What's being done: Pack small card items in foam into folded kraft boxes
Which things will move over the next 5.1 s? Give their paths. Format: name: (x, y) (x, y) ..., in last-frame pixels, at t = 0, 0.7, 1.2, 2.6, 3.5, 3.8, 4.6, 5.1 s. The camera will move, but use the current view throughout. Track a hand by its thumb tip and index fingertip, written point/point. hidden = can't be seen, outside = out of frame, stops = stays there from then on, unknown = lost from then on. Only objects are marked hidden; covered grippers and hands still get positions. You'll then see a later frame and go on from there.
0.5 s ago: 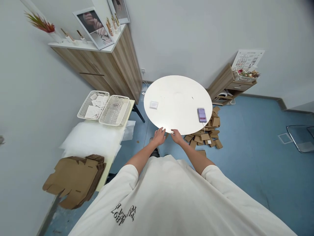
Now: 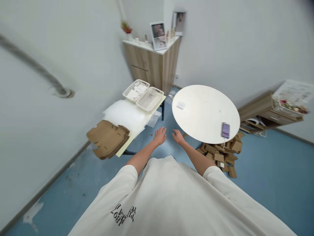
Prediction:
kraft cardboard mailer box: (107, 138) (107, 137) (108, 137) (126, 114) (195, 122) (198, 118) (197, 113) (197, 112)
left hand: (165, 135)/(166, 129) (111, 153)/(108, 147) (107, 154)/(109, 151) (122, 135)/(122, 124) (188, 129)/(192, 123) (191, 123)/(194, 121) (187, 117)/(189, 116) (193, 118)/(194, 118)
right hand: (173, 134)/(172, 130) (118, 144)/(115, 141) (118, 142)/(118, 141) (137, 121)/(132, 114) (203, 132)/(202, 125) (204, 129)/(203, 124) (198, 123)/(197, 121) (199, 121)/(198, 121)

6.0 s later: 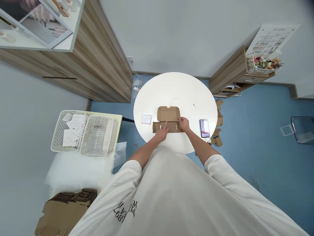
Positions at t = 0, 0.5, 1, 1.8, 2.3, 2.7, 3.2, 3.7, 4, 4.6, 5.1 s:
left hand: (165, 134)/(170, 127) (165, 134)/(169, 130) (155, 133)/(154, 124) (164, 134)/(164, 124) (162, 134)/(165, 128) (161, 135)/(162, 131) (163, 133)/(167, 124) stops
right hand: (181, 119)/(178, 120) (171, 132)/(173, 121) (171, 132)/(173, 120) (171, 133)/(173, 120) (171, 133)/(173, 120) (171, 134)/(173, 120) (170, 133)/(173, 121) (183, 135)/(187, 126) (181, 131)/(185, 122) (174, 131)/(177, 126) (174, 133)/(175, 130)

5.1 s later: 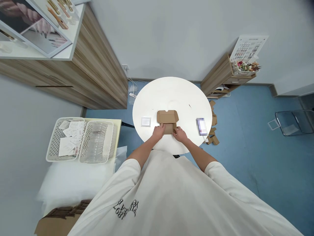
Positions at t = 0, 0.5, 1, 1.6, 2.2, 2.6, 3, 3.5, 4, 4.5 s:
small plastic case with white card inside: (146, 122) (146, 122) (146, 122) (146, 121) (156, 122) (168, 128) stops
left hand: (162, 134)/(166, 125) (162, 134)/(165, 126) (162, 133)/(165, 125) (146, 123)/(141, 120) (155, 125)/(154, 125) (166, 130)/(165, 128) (167, 134)/(169, 132) (159, 126)/(160, 123) (163, 121)/(161, 119) (156, 113)/(159, 118)
right hand: (173, 133)/(174, 130) (173, 134)/(174, 129) (174, 134)/(172, 123) (174, 134)/(172, 124) (174, 133)/(172, 124) (175, 133)/(173, 124) (175, 133)/(173, 124) (177, 128)/(177, 122) (176, 120)/(177, 119) (184, 114)/(178, 118)

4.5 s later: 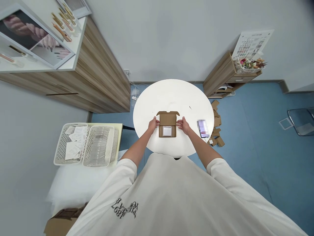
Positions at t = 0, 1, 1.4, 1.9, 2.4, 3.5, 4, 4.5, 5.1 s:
kraft cardboard mailer box: (168, 125) (167, 130) (167, 127) (168, 126) (168, 126) (168, 126) (166, 134) (167, 135) (191, 138)
left hand: (155, 116)/(159, 122) (161, 139)/(161, 132) (160, 130)/(159, 123) (160, 126)/(161, 122) (159, 126)/(162, 121) (160, 131)/(160, 122) (158, 141)/(159, 135) (162, 142)/(158, 132) (183, 144)/(185, 137)
right hand: (183, 117)/(177, 121) (174, 137)/(174, 131) (177, 131)/(176, 125) (177, 128)/(176, 122) (177, 127)/(176, 121) (174, 130)/(178, 121) (172, 141)/(177, 133) (172, 142)/(173, 138) (197, 145)/(196, 139)

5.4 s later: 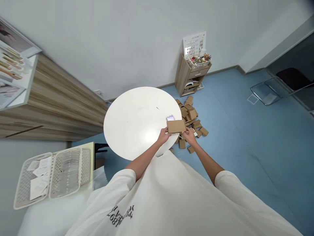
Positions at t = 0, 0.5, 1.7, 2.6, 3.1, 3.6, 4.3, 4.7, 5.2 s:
kraft cardboard mailer box: (176, 126) (193, 113) hidden hidden hidden hidden hidden hidden hidden
empty clear hinged plastic case: hidden hidden hidden hidden hidden (67, 192) (65, 181) (107, 153) (141, 138)
left hand: (170, 134)/(170, 127) (192, 125)/(187, 117) (150, 138)/(144, 133) (86, 180)/(84, 174) (61, 206)/(59, 195) (63, 204)/(61, 192) (62, 189)/(58, 181) (106, 158)/(104, 150) (139, 144)/(137, 137)
right hand: (183, 132)/(184, 127) (196, 122)/(198, 118) (162, 130)/(160, 128) (98, 168)/(97, 166) (71, 191)/(72, 190) (75, 189)/(80, 186) (70, 177)/(74, 176) (112, 153)/(113, 153) (147, 139)/(146, 138)

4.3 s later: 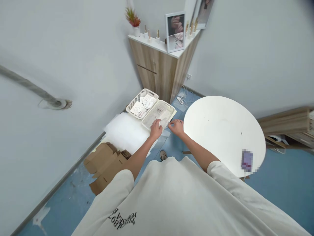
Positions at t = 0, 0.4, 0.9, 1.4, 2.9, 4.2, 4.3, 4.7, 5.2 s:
empty clear hinged plastic case: (164, 123) (195, 131) (219, 145) (222, 149) (219, 147) (218, 146) (218, 145) (217, 146) (219, 142)
left hand: (160, 126)/(162, 119) (191, 134)/(192, 127) (216, 148)/(215, 141) (220, 153)/(218, 145) (217, 145)/(216, 144) (216, 146)/(215, 143) (214, 148)/(213, 143) (209, 150)/(210, 146) (214, 150)/(214, 145)
right hand: (170, 124)/(169, 125) (200, 136)/(198, 136) (224, 151)/(222, 149) (227, 156)/(223, 154) (225, 149)/(220, 150) (224, 151)/(220, 148) (224, 150)/(222, 144) (222, 154)/(220, 150) (219, 152)/(219, 147)

